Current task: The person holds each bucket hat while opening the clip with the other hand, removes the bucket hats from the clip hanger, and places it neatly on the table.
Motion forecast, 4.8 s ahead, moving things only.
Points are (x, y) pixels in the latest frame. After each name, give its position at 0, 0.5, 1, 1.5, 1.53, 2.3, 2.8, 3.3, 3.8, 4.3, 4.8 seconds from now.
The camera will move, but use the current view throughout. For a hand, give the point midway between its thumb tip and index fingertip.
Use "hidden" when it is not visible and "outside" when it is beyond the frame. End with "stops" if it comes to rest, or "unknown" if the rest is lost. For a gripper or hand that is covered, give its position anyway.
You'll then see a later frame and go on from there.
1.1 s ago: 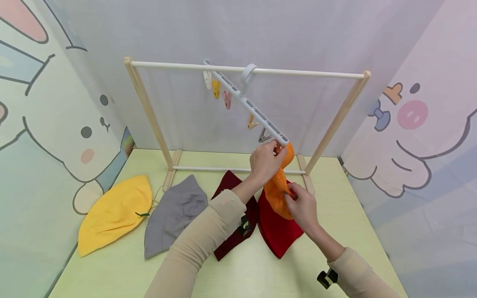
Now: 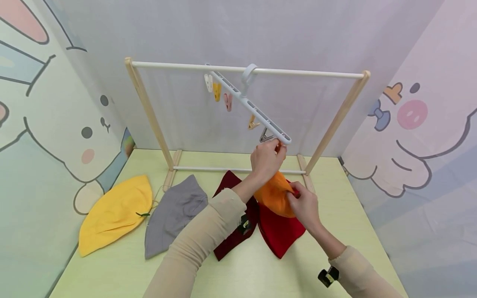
orange bucket hat: (276, 193) (278, 191) (280, 189) (286, 184) (287, 184) (298, 177) (306, 175) (320, 176) (335, 179) (343, 188) (340, 199)
right hand: (288, 192) (292, 187) (295, 183) (303, 177) (303, 177) (317, 171) (326, 169) (342, 168) (362, 171) (368, 180) (363, 188)

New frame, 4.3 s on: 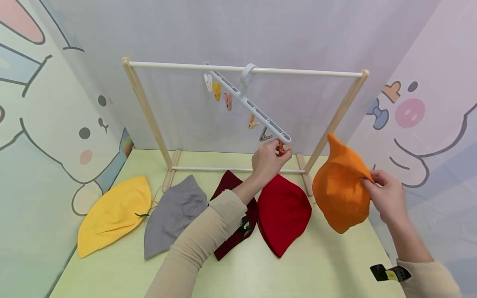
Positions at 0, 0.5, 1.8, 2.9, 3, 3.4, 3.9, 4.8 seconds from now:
orange bucket hat: (342, 187) (339, 198) (336, 208) (337, 210) (336, 210) (337, 212) (337, 214) (335, 217)
right hand: (368, 179) (362, 187) (358, 194) (364, 201) (365, 202) (367, 208) (366, 214) (363, 218)

